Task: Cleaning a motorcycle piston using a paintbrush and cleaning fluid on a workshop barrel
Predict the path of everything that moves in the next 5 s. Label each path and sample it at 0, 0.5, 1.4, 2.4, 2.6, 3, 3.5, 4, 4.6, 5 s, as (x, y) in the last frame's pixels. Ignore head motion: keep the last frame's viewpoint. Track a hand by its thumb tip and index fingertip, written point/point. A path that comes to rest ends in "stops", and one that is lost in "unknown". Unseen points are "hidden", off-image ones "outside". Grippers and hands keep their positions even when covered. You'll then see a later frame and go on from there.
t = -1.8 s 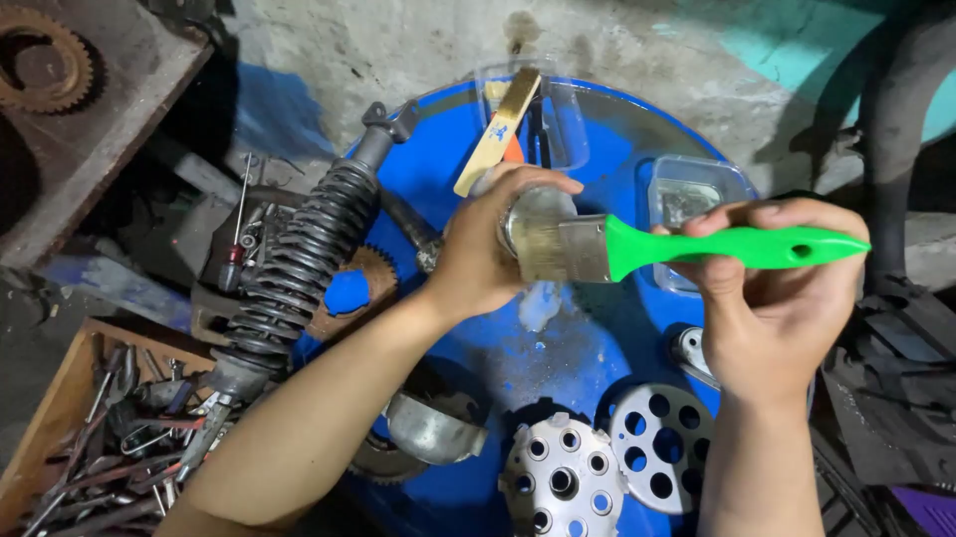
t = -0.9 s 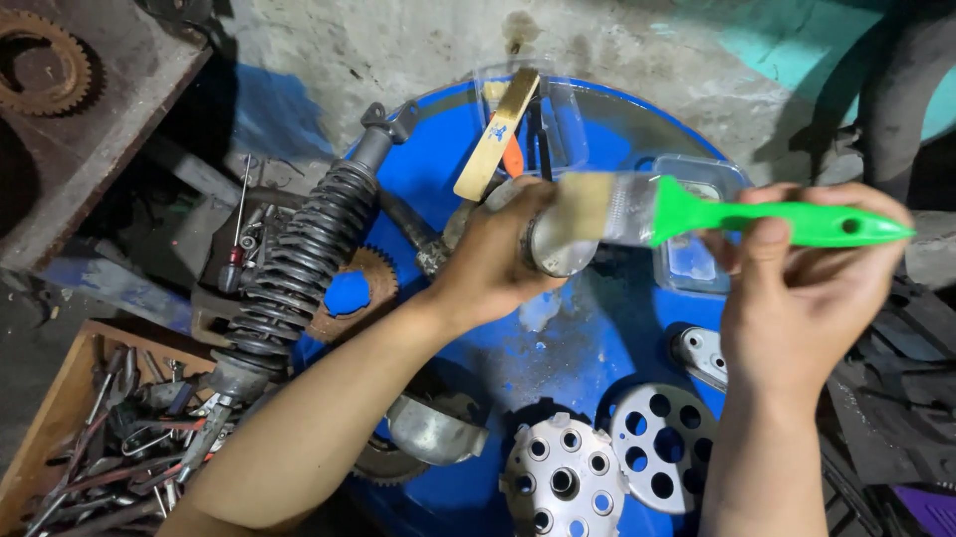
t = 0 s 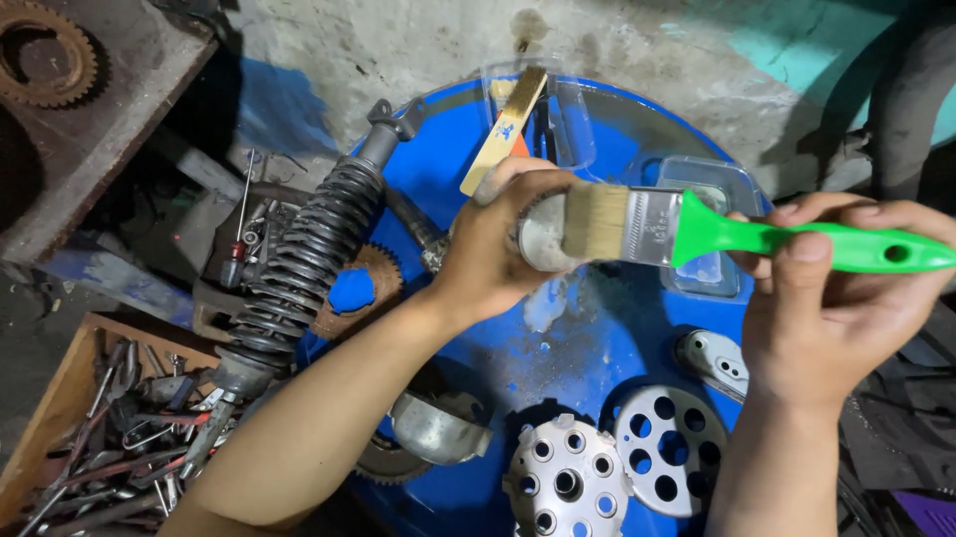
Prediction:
silver metal piston: (545, 233) (542, 205) (534, 221) (519, 202) (517, 202) (509, 199) (505, 197) (522, 215) (526, 205) (532, 199)
green-handled paintbrush: (739, 236) (767, 225) (732, 242) (714, 242) (721, 231) (708, 241) (725, 243) (735, 248) (716, 246) (719, 236)
left hand: (584, 261)/(576, 186) (506, 167)/(566, 186) (497, 155)/(588, 186) (448, 146)/(546, 145) (443, 149)/(548, 179) (434, 136)/(536, 169) (432, 131)/(558, 172) (463, 136)/(578, 176) (467, 133)/(568, 172) (499, 133)/(570, 151)
right hand: (811, 236)/(867, 224) (854, 224)/(904, 219) (803, 260)/(863, 234) (770, 264)/(828, 220) (778, 245)/(844, 229) (769, 274)/(825, 240) (789, 262)/(853, 247) (802, 288)/(866, 249) (777, 275)/(841, 245) (777, 238)/(843, 236)

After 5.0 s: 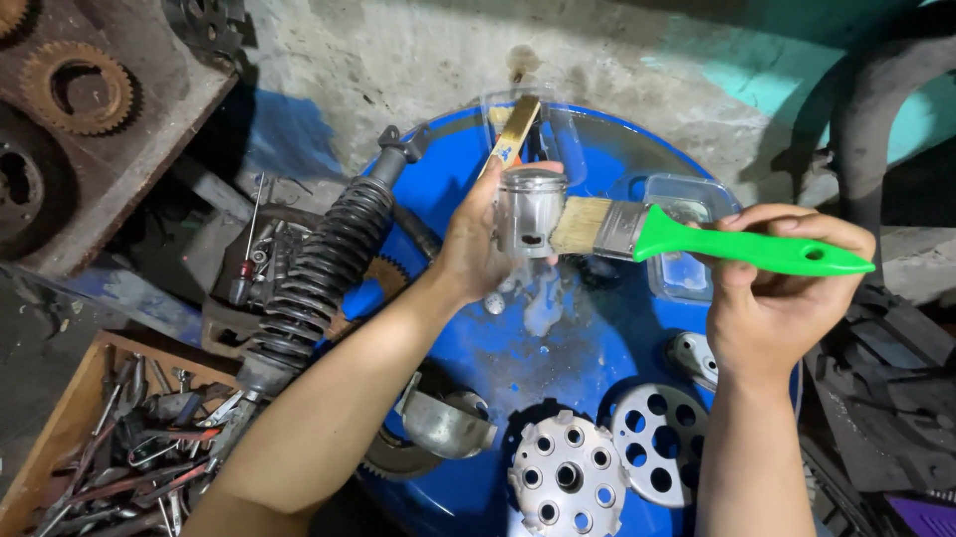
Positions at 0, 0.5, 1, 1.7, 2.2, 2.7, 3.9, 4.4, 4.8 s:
silver metal piston: (530, 213) (526, 214) (575, 242) (563, 244) (558, 237) (560, 215) (556, 206) (556, 209) (553, 222)
green-handled paintbrush: (693, 240) (681, 244) (689, 275) (696, 266) (716, 245) (744, 228) (738, 237) (743, 230) (764, 218)
left hand: (500, 156)/(562, 171) (492, 153)/(575, 179) (564, 209)/(615, 227) (561, 204)/(612, 218) (537, 184)/(602, 202) (529, 163)/(581, 172) (503, 190)/(582, 163) (526, 221)/(581, 154) (599, 266)/(587, 195)
right hand: (740, 240)/(795, 237) (718, 258)/(782, 247) (723, 279)/(773, 251) (735, 267)/(788, 245) (770, 244)/(819, 226) (803, 242)/(850, 220) (794, 237)/(841, 221) (791, 225)/(837, 221) (846, 239)/(835, 233)

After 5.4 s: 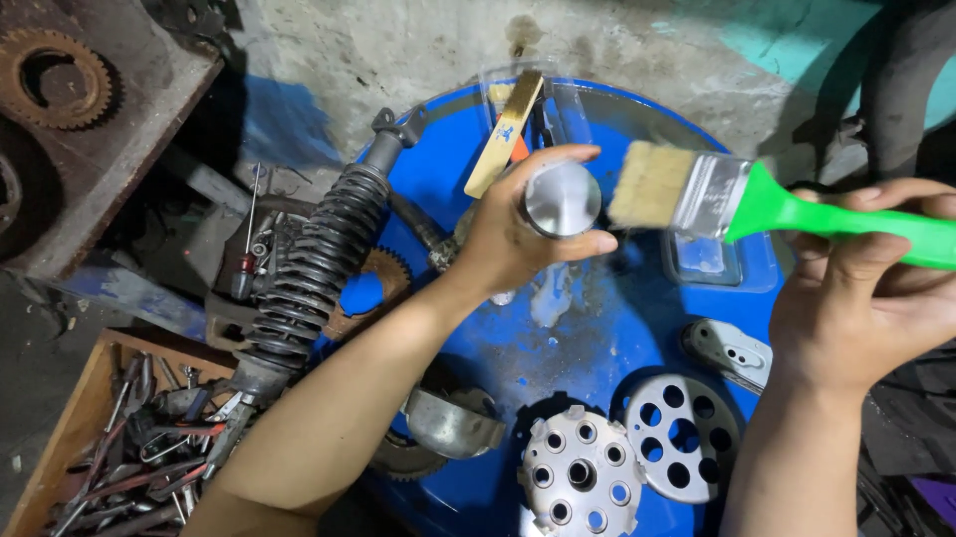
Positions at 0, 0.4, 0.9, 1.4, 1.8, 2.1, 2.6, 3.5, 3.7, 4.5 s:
silver metal piston: (562, 200) (569, 212) (580, 215) (568, 207) (570, 225) (585, 228) (570, 224) (572, 229) (576, 226) (561, 222)
green-handled paintbrush: (784, 209) (742, 217) (763, 205) (730, 267) (744, 237) (780, 204) (750, 255) (742, 235) (765, 216) (748, 234)
left hand: (610, 243)/(596, 153) (612, 266)/(597, 177) (610, 263)/(604, 180) (590, 251)/(594, 169) (609, 270)/(608, 187) (614, 279)/(615, 194) (605, 272)/(609, 189) (606, 275)/(614, 195) (588, 264)/(608, 185) (576, 254)/(589, 178)
right hand: (888, 227)/(869, 213) (809, 218)/(865, 196) (816, 219)/(885, 197) (753, 270)/(811, 277) (802, 237)/(861, 214) (858, 207)/(904, 188) (819, 280)/(859, 244) (815, 233)/(877, 184) (841, 215)/(915, 177) (810, 248)/(883, 189)

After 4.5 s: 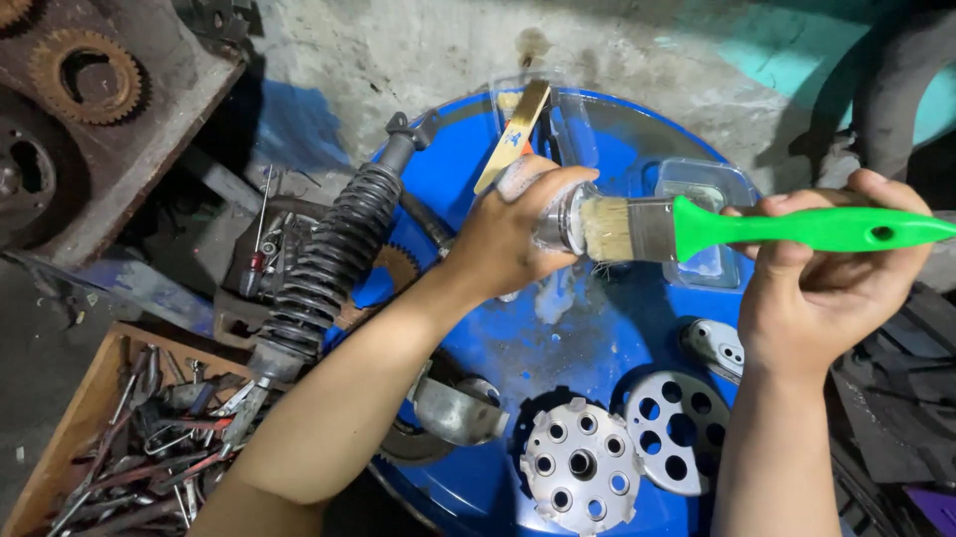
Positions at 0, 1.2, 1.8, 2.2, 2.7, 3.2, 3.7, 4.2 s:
silver metal piston: (565, 219) (554, 213) (554, 209) (551, 218) (542, 216) (525, 200) (540, 205) (544, 206)
green-handled paintbrush: (739, 228) (752, 220) (724, 216) (705, 222) (699, 241) (696, 223) (675, 251) (689, 247)
left hand: (578, 251)/(592, 177) (567, 224)/(582, 161) (505, 154)/(583, 158) (510, 164)/(579, 158) (492, 160)/(574, 158) (469, 149)/(550, 143) (485, 153)/(559, 157) (509, 156)/(549, 149)
right hand: (795, 239)/(862, 186) (807, 233)/(878, 206) (776, 211)/(824, 193) (756, 223)/(804, 195) (741, 255)/(799, 232) (734, 242)/(804, 237) (712, 260)/(771, 226) (678, 256)/(759, 250)

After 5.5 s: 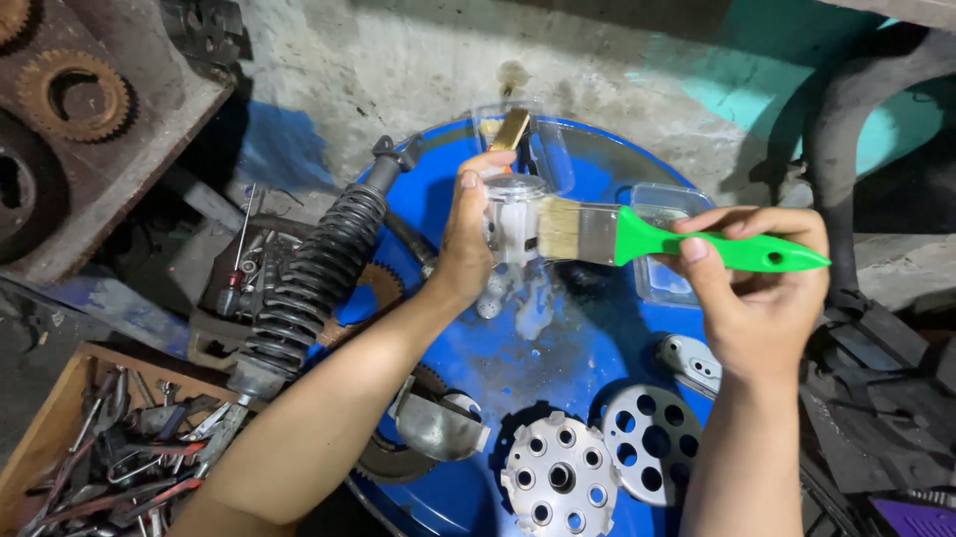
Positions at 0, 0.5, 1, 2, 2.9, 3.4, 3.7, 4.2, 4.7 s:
green-handled paintbrush: (669, 243) (663, 241) (638, 247) (655, 259) (677, 249) (672, 255) (668, 278) (668, 282) (680, 253)
left hand: (466, 179)/(510, 161) (471, 185)/(519, 166) (477, 184)/(523, 171) (474, 187)/(525, 170) (478, 186)/(518, 161) (471, 181)/(525, 162) (496, 179)/(532, 167) (482, 169)/(529, 170) (511, 177)/(531, 204)
right hand: (690, 243)/(738, 236) (683, 240)/(729, 231) (659, 249)/(697, 240) (665, 264)/(730, 254) (687, 259)/(748, 250) (690, 275)/(738, 272) (694, 297)/(734, 286) (687, 306)/(716, 299) (695, 281)/(729, 278)

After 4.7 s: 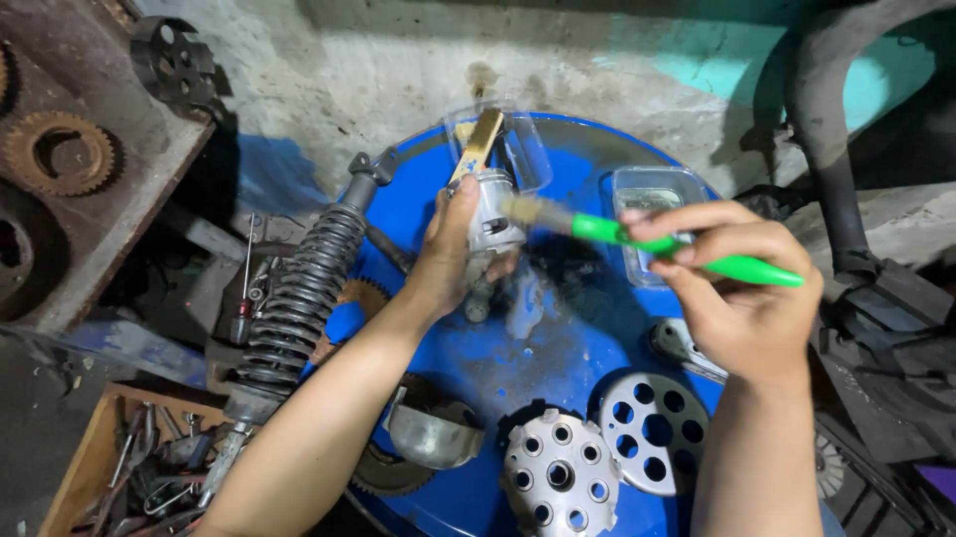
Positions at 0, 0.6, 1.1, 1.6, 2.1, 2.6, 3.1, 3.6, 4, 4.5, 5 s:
silver metal piston: (491, 212) (495, 201) (490, 208) (494, 210) (496, 211) (491, 204) (497, 210) (498, 215) (494, 214) (510, 237) (509, 239)
green-handled paintbrush: (635, 239) (624, 225) (617, 230) (625, 236) (620, 243) (618, 260) (642, 221) (639, 226) (645, 230) (642, 226) (614, 240)
left hand: (472, 179)/(500, 203) (438, 178)/(523, 197) (437, 174)/(508, 157) (450, 185)/(521, 207) (465, 187)/(522, 199) (446, 178)/(511, 197) (438, 186)/(525, 203) (490, 202)/(515, 181) (519, 257)/(520, 189) (546, 260)/(523, 201) (539, 255)/(534, 209)
right hand: (654, 266)/(684, 260) (640, 249)/(660, 253) (636, 257)/(658, 260) (637, 257)/(668, 258) (636, 273)/(664, 269) (629, 283)/(642, 283) (656, 245)/(697, 234) (646, 238)/(681, 228) (673, 220)/(711, 188) (658, 239)/(705, 212) (638, 233)/(685, 209)

